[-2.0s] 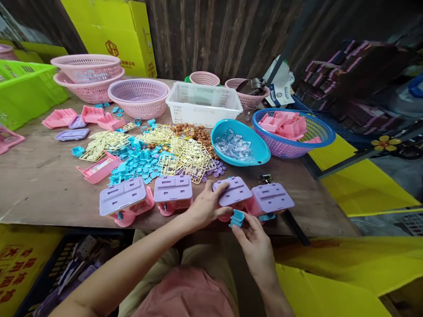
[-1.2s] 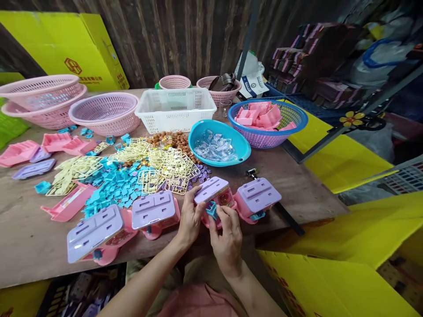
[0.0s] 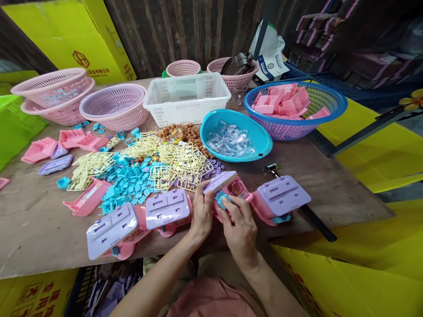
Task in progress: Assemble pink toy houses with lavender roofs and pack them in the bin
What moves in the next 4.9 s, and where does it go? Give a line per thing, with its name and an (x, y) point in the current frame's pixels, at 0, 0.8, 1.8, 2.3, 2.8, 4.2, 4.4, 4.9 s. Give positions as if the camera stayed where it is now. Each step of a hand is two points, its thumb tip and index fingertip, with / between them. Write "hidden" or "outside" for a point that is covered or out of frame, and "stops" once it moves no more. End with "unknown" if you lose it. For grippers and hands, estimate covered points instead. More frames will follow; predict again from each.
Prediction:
pink toy house with lavender roof: (225, 190) (227, 189) (225, 199) (226, 197) stops
pink toy house with lavender roof: (169, 211) (169, 211) (169, 211) (169, 211) (169, 211) (181, 216) (179, 215) (178, 214)
small blue plastic piece: (221, 199) (221, 198) (221, 212) hidden hidden (225, 215) stops
left hand: (209, 189)/(212, 183) (208, 187)/(211, 181) (223, 218)/(212, 194) (217, 234)/(210, 196) (140, 168)/(138, 170) (161, 218)/(169, 206) (168, 219)/(171, 208) (164, 218)/(170, 207)
right hand: (222, 208)/(219, 199) (221, 205)/(224, 207) (226, 203)/(241, 181) (228, 213)/(247, 188) (189, 232)/(180, 231) (172, 233)/(177, 217) stops

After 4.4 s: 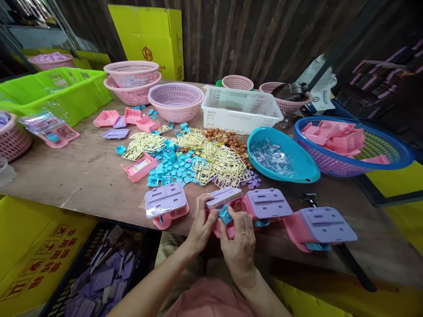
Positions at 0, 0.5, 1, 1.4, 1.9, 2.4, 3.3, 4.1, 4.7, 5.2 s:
small blue plastic piece: (225, 215) (223, 210) (224, 213) (222, 212) (220, 215) (216, 225) (216, 227) (215, 224) (215, 219) (215, 219)
left hand: (214, 207)/(214, 199) (212, 205)/(214, 198) (214, 207)/(211, 196) (212, 204)/(210, 197) (222, 220)/(211, 199) (222, 236)/(211, 207) (220, 241)/(213, 206) (219, 236)/(212, 205) (190, 190)/(195, 174) (183, 157)/(181, 164)
right hand: (220, 218)/(223, 207) (219, 218)/(225, 208) (223, 221)/(225, 219) (223, 219)/(225, 219) (233, 217)/(237, 201) (225, 223)/(233, 203) (221, 220)/(229, 210) (222, 225)/(225, 208) (228, 220)/(234, 200) unknown

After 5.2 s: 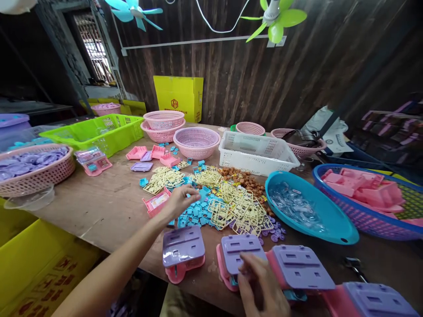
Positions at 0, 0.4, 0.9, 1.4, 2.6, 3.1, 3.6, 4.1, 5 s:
pink toy house with lavender roof: (184, 251) (184, 249) (187, 248) (186, 243) (183, 242) (185, 247) (187, 247) (180, 251) (170, 237)
pink toy house with lavender roof: (373, 303) (373, 303) (373, 303) (373, 303) (373, 303) (373, 303) (373, 303) (373, 303) (359, 313)
small blue plastic piece: hidden (214, 248) (181, 265) (176, 256) (175, 248) (176, 259) (178, 260) (169, 272) hidden
left hand: (203, 198)/(200, 206) (177, 261)/(181, 232) (171, 251)/(175, 234) (169, 251)/(175, 235) (172, 252)/(170, 233) (180, 268)/(174, 237) (180, 270)/(175, 238) (171, 274)/(173, 236) (295, 289)/(302, 251)

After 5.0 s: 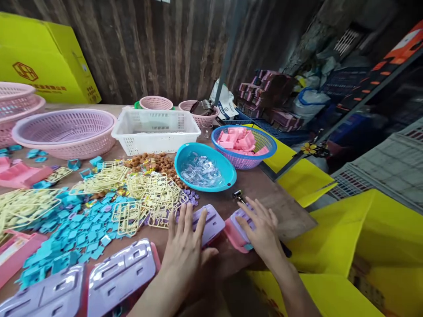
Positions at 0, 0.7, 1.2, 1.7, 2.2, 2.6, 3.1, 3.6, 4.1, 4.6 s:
pink toy house with lavender roof: (206, 225) (183, 240) (183, 243) (178, 248) (178, 248) (178, 248) (178, 248) (178, 248) (178, 248) (184, 247)
pink toy house with lavender roof: (242, 228) (243, 218) (243, 218) (246, 214) (234, 219) (236, 221) (239, 222) (241, 222) (251, 218) (246, 224)
left hand: (204, 246)/(203, 213) (169, 256)/(182, 225) (169, 260)/(182, 228) (243, 235)/(246, 208) (232, 214)/(227, 203) (233, 217)/(226, 206) (235, 221)/(230, 208) (237, 223)/(230, 210) (253, 233)/(241, 206) (171, 263)/(185, 233)
right hand: (239, 213)/(237, 203) (212, 217)/(200, 208) (190, 212)/(185, 210) (223, 257)/(212, 256) (256, 234)/(249, 229) (260, 231)/(256, 238) (255, 241)/(252, 246) (253, 241)/(250, 248) (263, 242)/(263, 235) (196, 207)/(191, 205)

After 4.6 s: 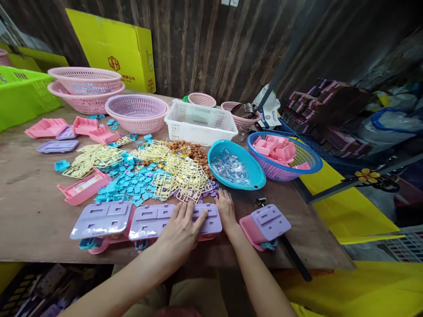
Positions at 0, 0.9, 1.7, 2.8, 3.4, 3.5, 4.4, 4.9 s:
pink toy house with lavender roof: (204, 222) (209, 237) (216, 227) (233, 236) (328, 244) (330, 238) (322, 230) (322, 230)
pink toy house with lavender roof: (152, 225) (152, 225) (152, 225) (152, 225) (152, 225) (152, 225) (180, 226) (196, 222)
pink toy house with lavender roof: (266, 226) (266, 226) (266, 226) (288, 206) (303, 195) stops
small blue plastic piece: hidden hidden (215, 245) hidden hidden hidden (309, 222) (309, 222)
left hand: (190, 230)/(206, 212) (204, 253)/(200, 227) (210, 228)/(206, 212) (224, 245)/(240, 211) (324, 242)/(345, 233) (327, 237)/(349, 233) (175, 240)/(188, 214) (193, 236)/(191, 211)
right hand: (218, 197)/(213, 194) (227, 213)/(225, 218) (221, 253)/(215, 258) (292, 214)/(295, 192) (365, 200)/(357, 190) (379, 210)/(369, 198) (220, 206)/(219, 207) (229, 219)/(223, 223)

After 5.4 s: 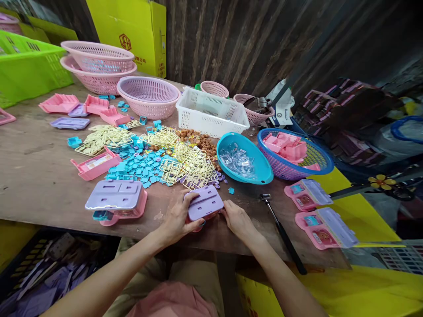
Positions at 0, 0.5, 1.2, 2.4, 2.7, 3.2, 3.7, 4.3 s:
pink toy house with lavender roof: (204, 206) (204, 204) (203, 196) (202, 210) stops
pink toy house with lavender roof: (117, 200) (117, 200) (117, 200) (128, 200) (156, 206) (170, 210) (173, 210) (170, 204)
small blue plastic piece: hidden hidden (200, 210) (198, 228) (198, 228) (198, 228) (198, 228) hidden
small blue plastic piece: (102, 215) (102, 215) (102, 215) hidden hidden hidden hidden (160, 216)
left hand: (202, 218)/(200, 195) (202, 213)/(198, 193) (198, 196)/(194, 183) (127, 206)/(135, 183) (151, 215)/(157, 192) (159, 220)/(164, 194) (162, 223)/(165, 195) (157, 197)/(155, 185)
right hand: (224, 209)/(221, 212) (221, 207)/(217, 209) (208, 213)/(204, 222) (225, 187)/(220, 188) (230, 205)/(228, 209) (229, 209)/(224, 209) (230, 209)/(225, 212) (174, 218)/(172, 225)

